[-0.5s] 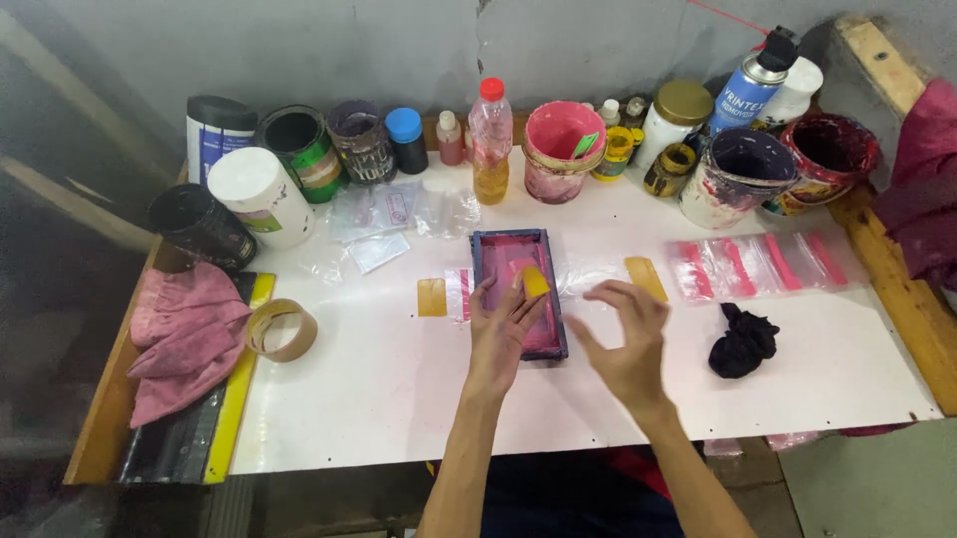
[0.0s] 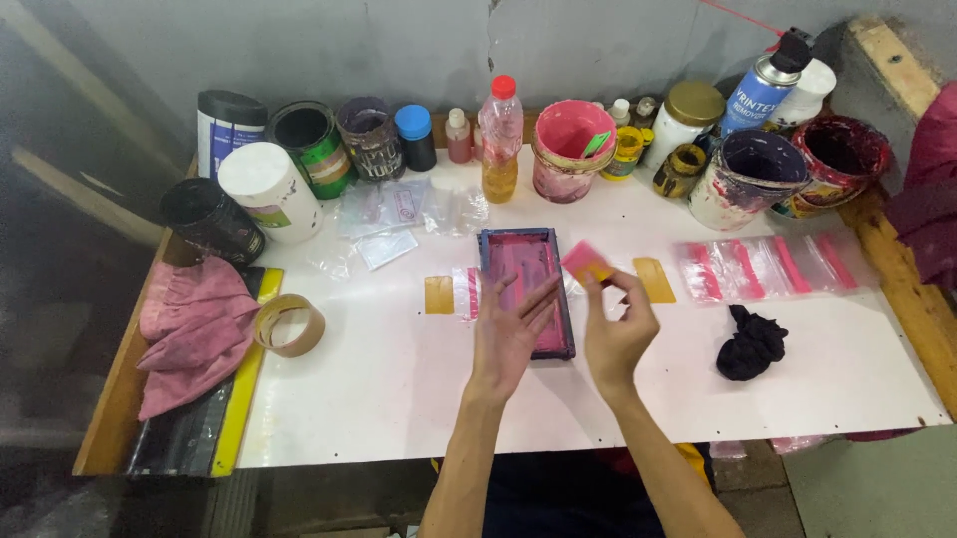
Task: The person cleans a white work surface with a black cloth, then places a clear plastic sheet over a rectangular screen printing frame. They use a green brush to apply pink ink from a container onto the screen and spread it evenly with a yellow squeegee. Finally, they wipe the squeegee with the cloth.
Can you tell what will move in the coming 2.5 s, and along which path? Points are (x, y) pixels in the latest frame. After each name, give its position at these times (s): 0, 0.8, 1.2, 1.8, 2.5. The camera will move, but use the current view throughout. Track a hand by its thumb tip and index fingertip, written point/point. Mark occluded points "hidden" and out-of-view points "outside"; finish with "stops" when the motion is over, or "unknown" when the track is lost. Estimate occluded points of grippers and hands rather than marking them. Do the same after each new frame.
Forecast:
yellow squeegee with pink ink: (586, 265) (633, 252) (682, 269) (580, 251) (517, 238)
black cloth: (749, 345) (749, 345) (771, 342) (682, 328) hidden
left hand: (486, 272)/(512, 275) (623, 340)/(631, 321) (689, 364)/(698, 352) (650, 361)/(664, 351) (638, 363)/(658, 349)
right hand: (589, 274)/(601, 274) (634, 265)/(643, 260) (682, 279)/(693, 273) (579, 254)/(587, 244) (519, 230)/(510, 223)

